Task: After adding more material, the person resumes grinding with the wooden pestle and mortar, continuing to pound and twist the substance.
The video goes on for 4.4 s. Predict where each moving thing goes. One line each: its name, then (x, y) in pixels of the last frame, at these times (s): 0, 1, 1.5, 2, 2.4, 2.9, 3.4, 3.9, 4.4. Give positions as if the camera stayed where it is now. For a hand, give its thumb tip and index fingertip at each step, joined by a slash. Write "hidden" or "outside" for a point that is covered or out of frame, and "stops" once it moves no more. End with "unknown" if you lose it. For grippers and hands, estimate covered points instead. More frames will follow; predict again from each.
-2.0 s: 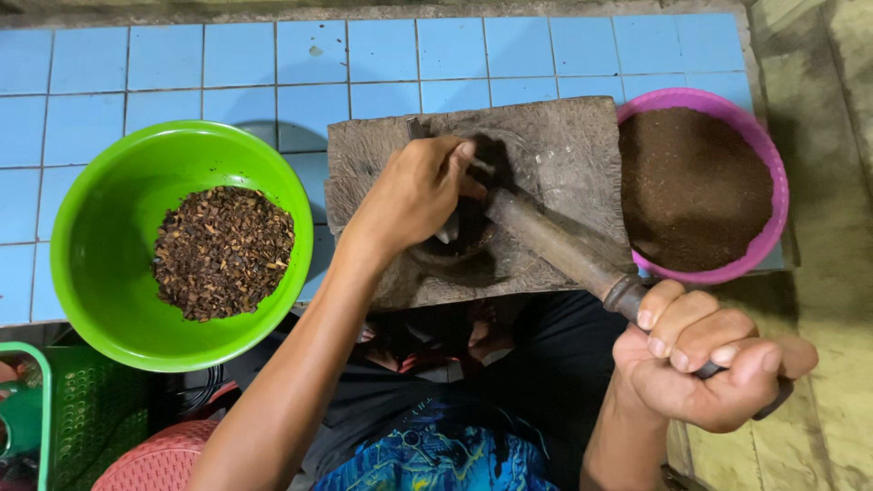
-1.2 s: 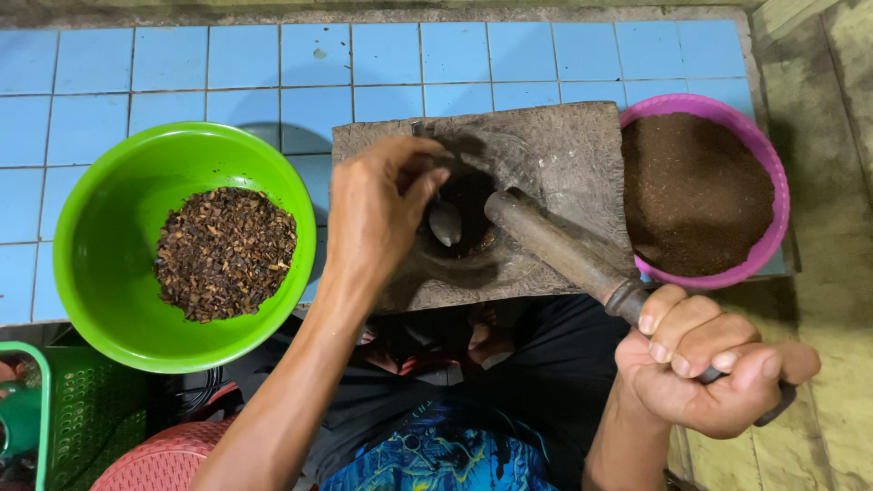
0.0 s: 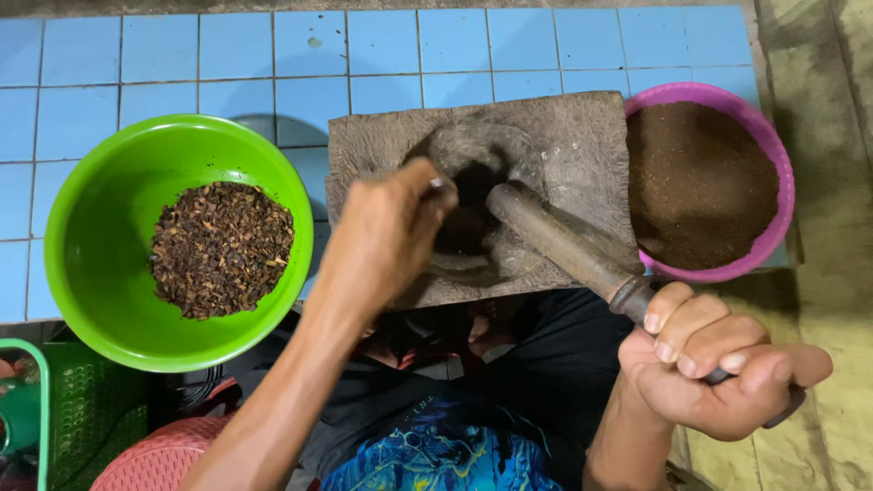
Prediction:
wooden pestle: (626, 292) (624, 281) (496, 231) (466, 170) (518, 189) (472, 183) (657, 283) (644, 298) (645, 301)
metal spoon: (439, 188) (432, 177) (418, 166) (405, 155) (408, 164) (419, 177) (430, 191) (442, 206) (452, 210)
left hand: (442, 200)/(435, 211) (421, 177)/(411, 177) (424, 195)/(419, 192) (403, 166)/(396, 171) (407, 171)/(398, 177) (404, 169)/(402, 171) (427, 209)/(434, 211) (429, 222)/(434, 217) (448, 219)/(443, 227)
right hand: (782, 360)/(731, 368) (795, 345)/(757, 355) (522, 230)/(542, 285) (569, 113)/(500, 167) (613, 139)/(597, 184) (514, 125)/(518, 190) (683, 337)/(760, 376) (645, 333)/(770, 384) (817, 396)/(763, 398)

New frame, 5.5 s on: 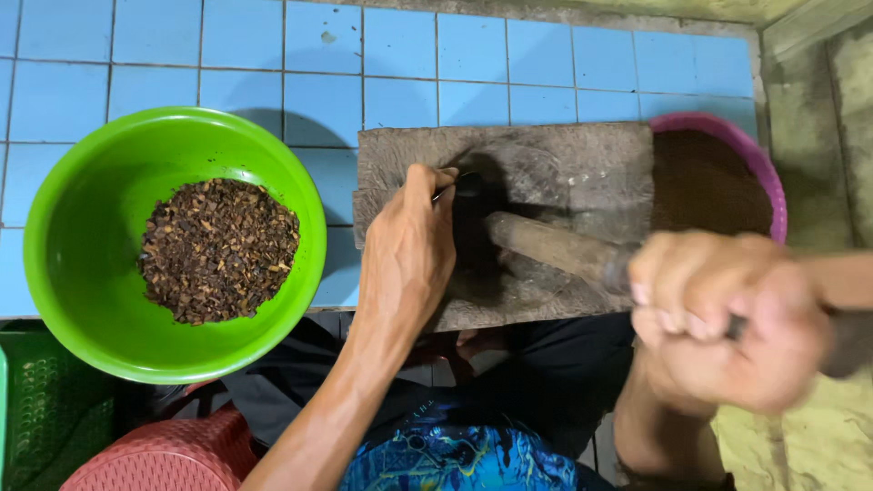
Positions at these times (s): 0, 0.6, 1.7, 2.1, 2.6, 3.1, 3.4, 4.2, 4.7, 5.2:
wooden pestle: (618, 269) (624, 258) (561, 258) (592, 295) (676, 314) (570, 264) (644, 289) (689, 347) (680, 359) (675, 356)
metal spoon: (453, 188) (441, 187) (469, 200) (454, 244) (489, 226) (459, 214) (457, 214) (453, 254) (506, 240) (508, 253)
left hand: (449, 198)/(442, 190) (429, 198)/(447, 162) (453, 202)/(475, 178) (439, 248)/(469, 221) (468, 226)/(492, 209) (435, 221)/(467, 187) (432, 221)/(464, 187) (450, 256)/(479, 239) (500, 229)/(513, 222) (501, 251)/(524, 236)
right hand: (776, 283)/(707, 340) (639, 291)/(742, 332) (655, 255)/(620, 305) (696, 301)/(657, 343) outside/(768, 401) (650, 244)/(626, 301) (853, 325)/(756, 376) outside/(769, 445) (848, 469)/(753, 453) (840, 467)/(767, 459)

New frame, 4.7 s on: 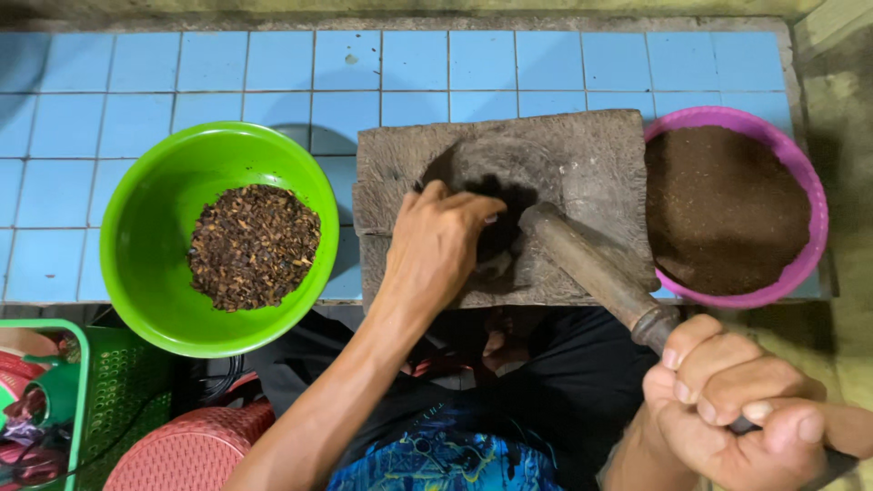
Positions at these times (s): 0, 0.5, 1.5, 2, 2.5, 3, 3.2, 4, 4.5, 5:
wooden pestle: (651, 323) (651, 324) (516, 281) (548, 277) (611, 301) (613, 306) (611, 306) (608, 306) (556, 266) (507, 283)
metal spoon: (490, 220) (491, 230) (414, 207) (438, 213) (461, 220) (454, 228) (473, 222) (457, 214) (434, 198) hidden
left hand: (481, 208)/(498, 203) (483, 228)/(506, 215) (416, 206)/(423, 184) (451, 211)/(469, 212) (454, 221)/(475, 208) (460, 224)/(481, 207) (465, 219)/(483, 213) (445, 215)/(469, 197) (436, 201)/(444, 182) (437, 208)/(443, 190)
right hand: (812, 424)/(726, 417) (813, 427)/(744, 425) (606, 308)/(603, 323) (609, 297)/(620, 327) (739, 388)/(728, 388) (734, 400)/(721, 399) (729, 401)/(717, 400) (728, 397)/(716, 395) (640, 302)/(623, 340) (544, 307)/(545, 319)

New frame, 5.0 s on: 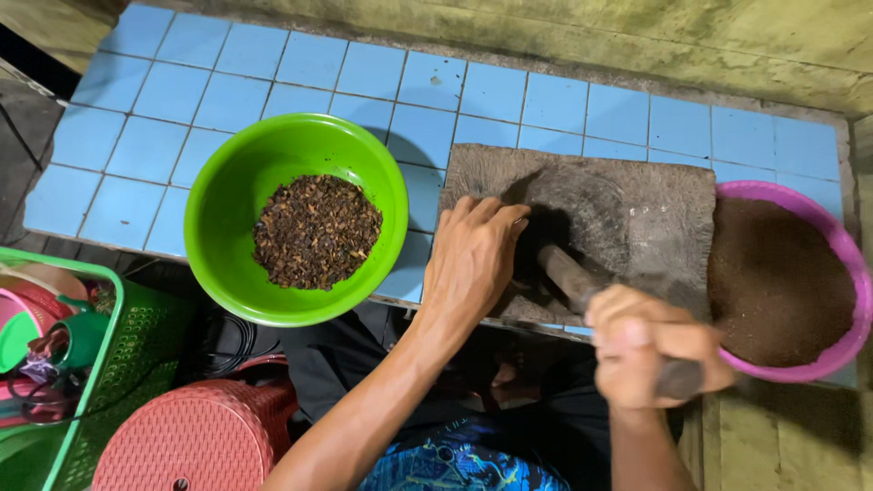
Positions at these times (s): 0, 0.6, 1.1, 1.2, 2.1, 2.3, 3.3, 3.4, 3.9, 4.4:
wooden pestle: (595, 301) (611, 296) (617, 302) (619, 302) (626, 293) (626, 297) (647, 302) (674, 322) (700, 363) (705, 361)
metal spoon: hidden hidden hidden hidden hidden hidden hidden hidden (536, 261) (537, 239)
left hand: (520, 225)/(527, 211) (521, 220)/(526, 207) (520, 220)/(527, 209) (520, 222)/(528, 209) (522, 220)/(531, 206) (522, 223)/(529, 209) (522, 219)/(536, 204) (529, 206)/(544, 191) (538, 260)/(562, 256) (533, 236)/(556, 222)
right hand: (631, 328)/(627, 340) (692, 325)/(686, 340) (708, 318)/(697, 346) (707, 319)/(697, 343) (704, 325)/(699, 345) (704, 326)/(699, 344) (734, 325)/(708, 345) (782, 373)/(778, 389) (834, 474)/(804, 477) (852, 480)/(806, 473)

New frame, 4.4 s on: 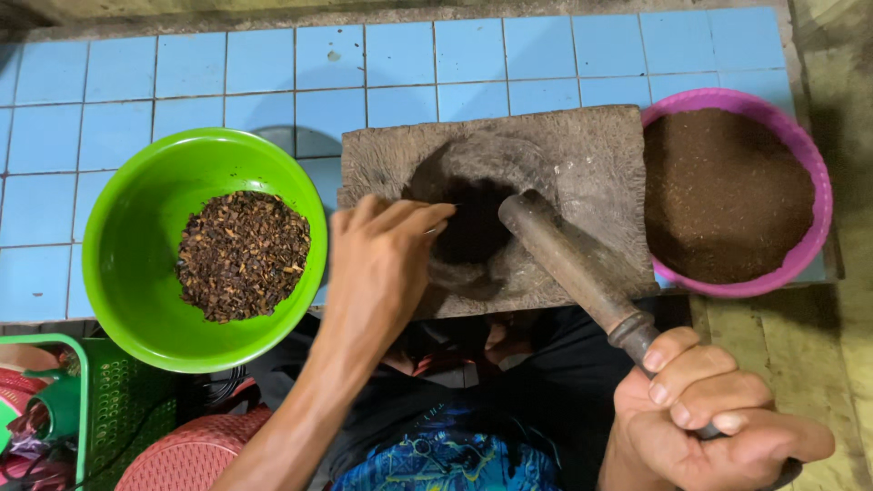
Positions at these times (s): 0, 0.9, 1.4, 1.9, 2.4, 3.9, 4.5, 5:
wooden pestle: (629, 327) (625, 331) (628, 330) (624, 324) (473, 237) (646, 325) (656, 343) (658, 344)
metal spoon: (435, 229) (434, 217) (434, 246) (434, 223) (416, 200) (420, 238) (458, 231) (459, 231)
left hand: (428, 228)/(453, 205) (439, 201)/(464, 188) (433, 240)/(457, 230) (419, 220)/(449, 200) (400, 216)/(417, 189) (422, 238)/(446, 226) (461, 225)/(476, 217) (462, 223)/(485, 217)
right hand: (780, 439)/(740, 433) (761, 433)/(732, 433) (767, 429)/(737, 432) (790, 418)/(744, 417) (616, 273)/(584, 194) (827, 442)/(773, 433) (819, 474)/(750, 448) (819, 469)/(755, 450)

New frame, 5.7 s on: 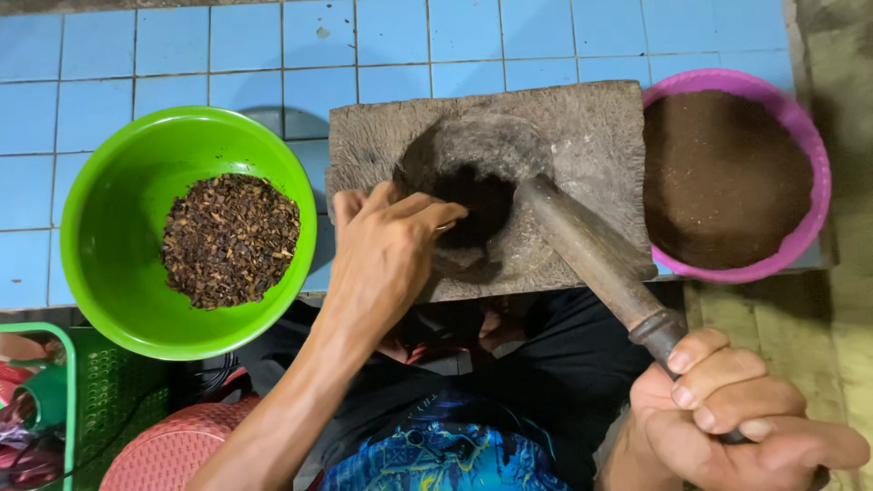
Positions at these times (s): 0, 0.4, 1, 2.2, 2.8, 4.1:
metal spoon: (446, 226) (443, 211) (466, 206) (443, 229) (455, 196) (438, 226)
left hand: (429, 219)/(464, 214) (427, 210)/(456, 195) (464, 195)/(480, 180) (437, 224)/(466, 214) (446, 187)/(475, 181) (421, 224)/(464, 211)
right hand: (806, 439)/(767, 437) (821, 452)/(771, 436) (806, 456)/(765, 442) (818, 454)/(772, 441) (818, 455)/(771, 441) (807, 454)/(753, 438)

